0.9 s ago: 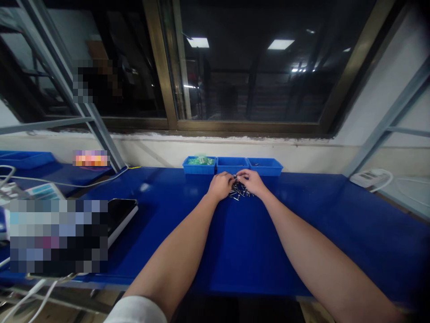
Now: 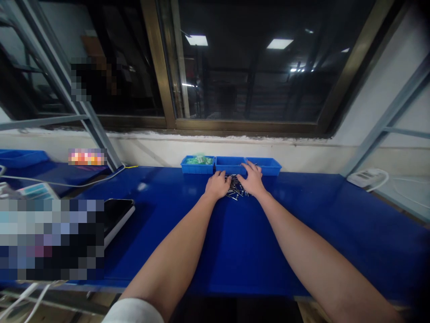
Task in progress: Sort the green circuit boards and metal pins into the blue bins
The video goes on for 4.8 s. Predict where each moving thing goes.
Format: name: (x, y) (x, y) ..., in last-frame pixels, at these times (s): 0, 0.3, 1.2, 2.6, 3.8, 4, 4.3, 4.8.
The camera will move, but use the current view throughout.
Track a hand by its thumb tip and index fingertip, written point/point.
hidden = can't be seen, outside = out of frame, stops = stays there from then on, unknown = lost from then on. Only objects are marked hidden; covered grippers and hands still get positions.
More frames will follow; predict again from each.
left hand: (230, 177)/(226, 172) (230, 181)/(232, 177) (232, 184)/(235, 181) (229, 177)/(229, 174) (231, 182)/(231, 181) (232, 180)/(233, 178) (234, 179)/(235, 178) (232, 177)/(232, 177)
right hand: (238, 175)/(240, 166) (235, 182)/(234, 180) (236, 183)/(235, 184) (239, 174)/(239, 164) (236, 182)/(235, 183) (236, 177)/(235, 179) (235, 177)/(234, 179) (236, 177)/(236, 176)

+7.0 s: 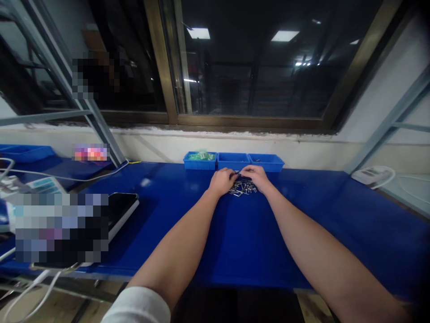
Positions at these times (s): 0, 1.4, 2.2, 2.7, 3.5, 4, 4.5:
small metal pin: hidden (236, 177) (238, 172) (239, 168) hidden hidden hidden

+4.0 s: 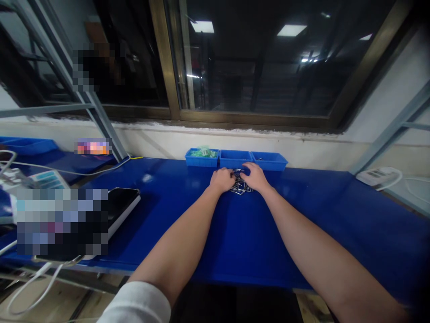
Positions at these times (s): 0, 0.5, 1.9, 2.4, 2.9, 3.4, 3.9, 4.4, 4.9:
small metal pin: hidden (237, 175) (253, 160) hidden hidden hidden hidden hidden hidden
left hand: (233, 175)/(233, 175) (232, 176)/(234, 177) (232, 170)/(232, 166) (232, 173)/(231, 171) (232, 175)/(232, 176) (233, 176)/(232, 177) (234, 173)/(235, 176) (234, 174)/(235, 173) (231, 173)/(232, 168)
right hand: (241, 172)/(241, 164) (239, 176)/(237, 175) (253, 162)/(253, 156) (252, 167)/(254, 158) (238, 178)/(238, 176) (238, 177)/(240, 179) (240, 171)/(240, 175) (243, 171)/(242, 171) (263, 162)/(264, 155)

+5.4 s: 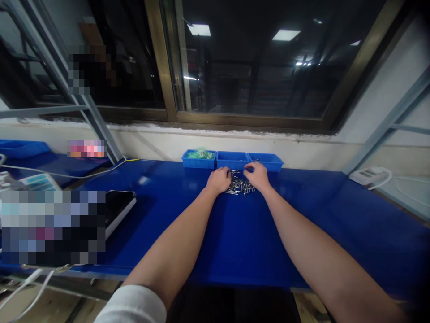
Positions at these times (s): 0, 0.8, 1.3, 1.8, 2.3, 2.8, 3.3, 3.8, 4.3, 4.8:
right hand: (245, 171)/(244, 167) (236, 178)/(236, 180) (238, 174)/(236, 176) (242, 170)/(240, 170) (253, 168)/(258, 156) (237, 175)/(237, 173) (238, 177)/(238, 179) (236, 172)/(235, 174) (238, 169)/(237, 171) (248, 167)/(247, 158)

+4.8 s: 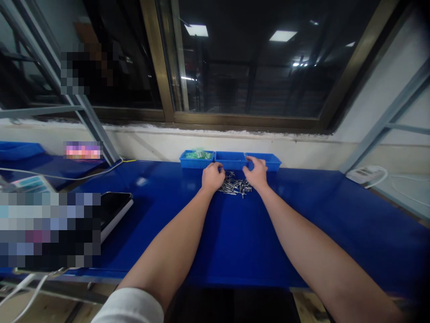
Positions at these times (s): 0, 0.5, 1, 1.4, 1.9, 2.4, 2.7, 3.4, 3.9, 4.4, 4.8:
small metal pin: hidden hidden hidden (233, 177) (232, 173) (232, 171) (254, 162) hidden hidden hidden hidden
left hand: (222, 169)/(223, 166) (222, 170)/(223, 167) (229, 177)/(231, 176) (229, 178)/(233, 178) (229, 173)/(229, 174) (230, 172)/(230, 173) (227, 172)/(227, 170) (229, 176)/(229, 175) (230, 176)/(229, 175) (231, 175)/(229, 167) (233, 175)/(233, 179)
right hand: (246, 167)/(245, 158) (247, 170)/(246, 159) (234, 177)/(231, 175) (233, 176)/(234, 178) (235, 172)/(234, 174) (235, 172)/(233, 169) (254, 164)/(254, 157) (237, 175)/(237, 173) (241, 175)/(241, 174) (239, 172)/(236, 173) (236, 172)/(234, 173)

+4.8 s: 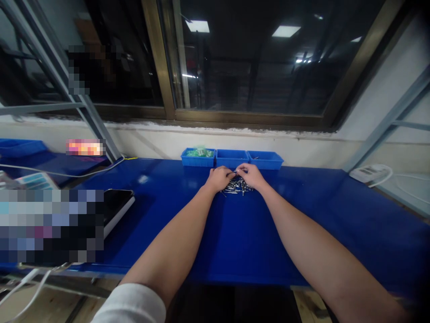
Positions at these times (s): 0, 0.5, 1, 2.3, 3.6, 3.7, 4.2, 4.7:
right hand: (238, 170)/(235, 171) (240, 168)/(237, 167) (253, 166)/(256, 155) (235, 174)/(235, 175) (248, 166)/(252, 155) (246, 168)/(244, 164) (239, 175)/(235, 169) (237, 175)/(234, 174)

